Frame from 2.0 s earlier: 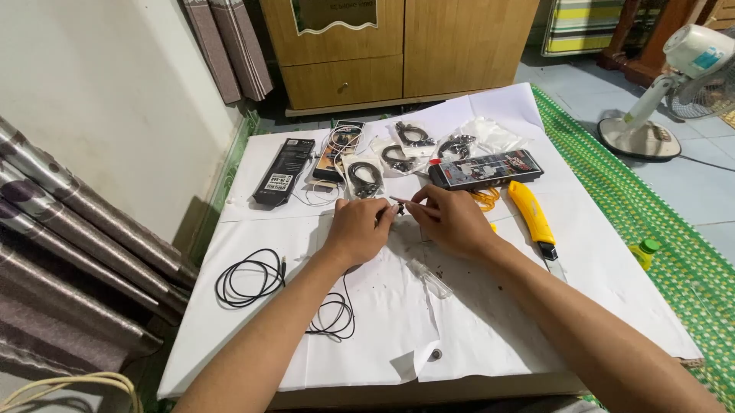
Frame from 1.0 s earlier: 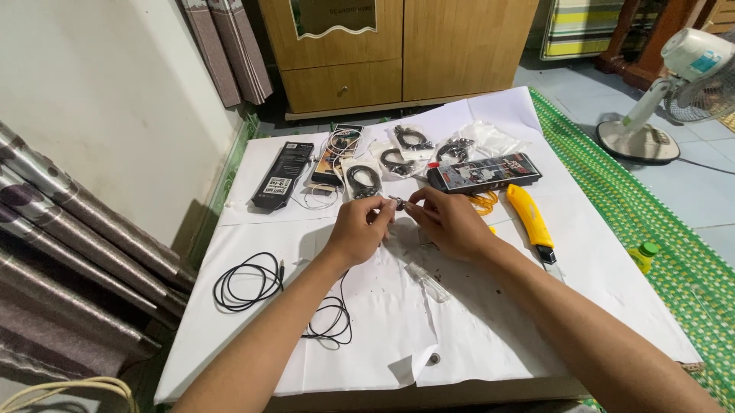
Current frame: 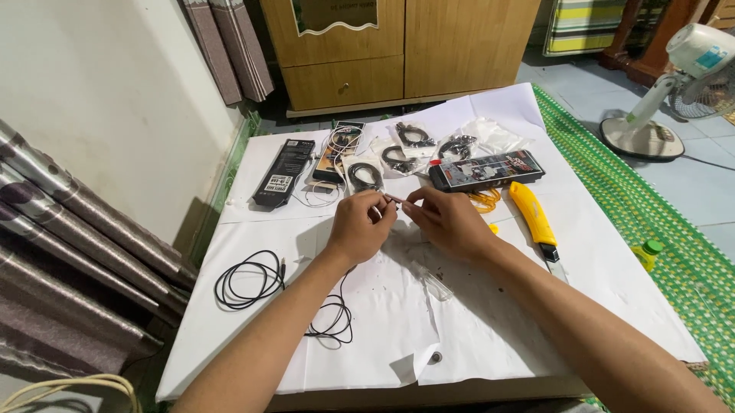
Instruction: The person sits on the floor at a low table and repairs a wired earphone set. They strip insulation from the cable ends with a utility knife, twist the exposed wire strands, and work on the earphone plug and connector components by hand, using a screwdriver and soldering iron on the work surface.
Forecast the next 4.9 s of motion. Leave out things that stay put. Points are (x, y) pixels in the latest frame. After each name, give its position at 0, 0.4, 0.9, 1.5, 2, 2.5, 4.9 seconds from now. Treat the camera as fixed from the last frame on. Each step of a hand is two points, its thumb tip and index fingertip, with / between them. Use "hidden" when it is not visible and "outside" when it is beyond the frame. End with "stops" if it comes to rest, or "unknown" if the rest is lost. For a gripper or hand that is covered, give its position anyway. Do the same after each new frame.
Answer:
black wired earphones: (384, 205) (385, 205) (385, 204) (384, 205) (383, 205) (379, 208) (392, 229)
slim pink tweezers: (399, 201) (401, 200) (403, 200) (402, 199) (401, 203) (399, 207) (418, 216)
left hand: (392, 205)/(387, 222) (394, 205)/(391, 222) (397, 201)/(393, 220) (396, 204)/(392, 223) (395, 202)/(391, 224) (394, 202)/(378, 196) (393, 209)/(395, 206)
right hand: (412, 209)/(410, 202) (414, 214)/(407, 204) (411, 210)/(402, 197) (413, 209)/(402, 195) (409, 212)/(400, 199) (409, 218)/(400, 205) (494, 208)/(559, 204)

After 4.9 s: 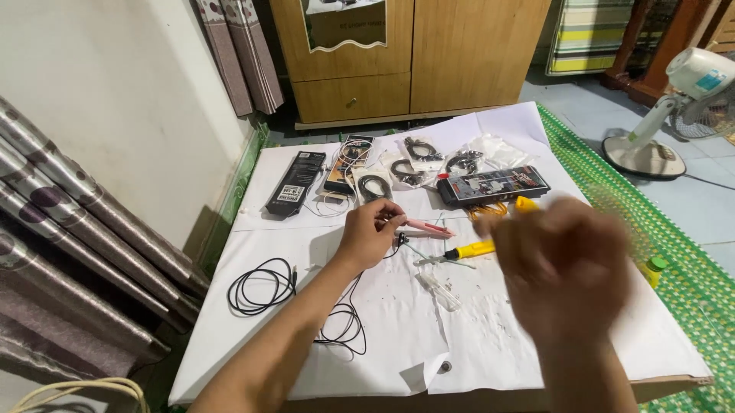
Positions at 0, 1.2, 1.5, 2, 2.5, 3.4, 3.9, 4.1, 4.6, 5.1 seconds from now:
black wired earphones: (401, 240) (403, 239) (401, 227) (404, 217) (408, 212) (411, 218) stops
slim pink tweezers: (427, 227) (438, 190) (432, 199) (424, 208) (423, 216) (428, 222) stops
left hand: (402, 220)/(404, 217) (413, 246)/(410, 235) (412, 241)/(414, 216) (411, 229)/(405, 203) (410, 219)/(414, 204) (414, 226)/(421, 213) stops
right hand: (506, 220)/(572, 216) (445, 195)/(445, 198) (441, 202)/(442, 206) (436, 214)/(436, 210) (431, 218)/(431, 223) (434, 210)/(437, 237) (433, 208)/(449, 242) (430, 210)/(443, 241) stops

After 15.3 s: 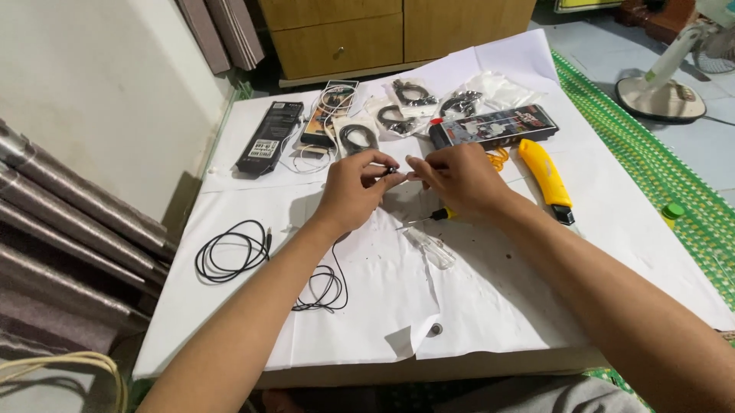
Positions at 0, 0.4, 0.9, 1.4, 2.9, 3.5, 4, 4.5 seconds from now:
left hand: (400, 178)/(396, 170) (403, 183)/(402, 173) (405, 180)/(400, 169) (406, 181)/(402, 172) (409, 183)/(407, 176) (411, 184)/(407, 179) (408, 177)/(404, 173) (414, 180)/(411, 175)

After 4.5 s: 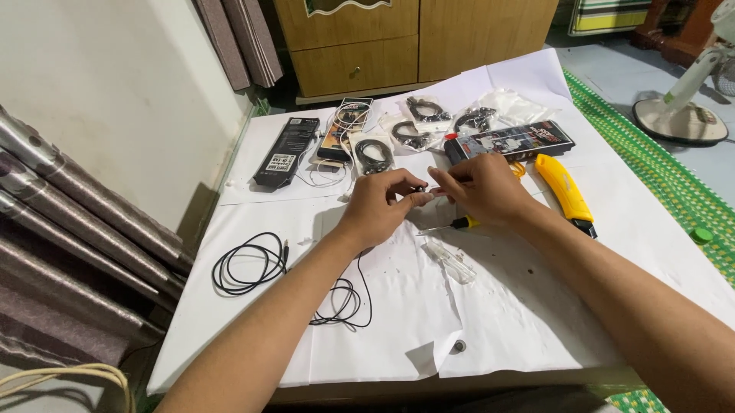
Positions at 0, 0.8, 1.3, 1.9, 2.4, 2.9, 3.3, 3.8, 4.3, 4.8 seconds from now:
black wired earphones: (417, 189) (403, 193) (397, 196) stops
slim pink tweezers: (438, 193) (434, 189) (440, 191) (422, 191) stops
left hand: (430, 197)/(426, 191) (424, 183)/(430, 189) (414, 178)/(407, 199) (411, 173)/(403, 193) (414, 172)/(405, 189) stops
right hand: (437, 175)/(442, 196) (433, 174)/(443, 203) (429, 202)/(439, 215) (429, 193)/(434, 213) (429, 192)/(433, 212) (429, 189)/(434, 210) (426, 190)/(431, 210) stops

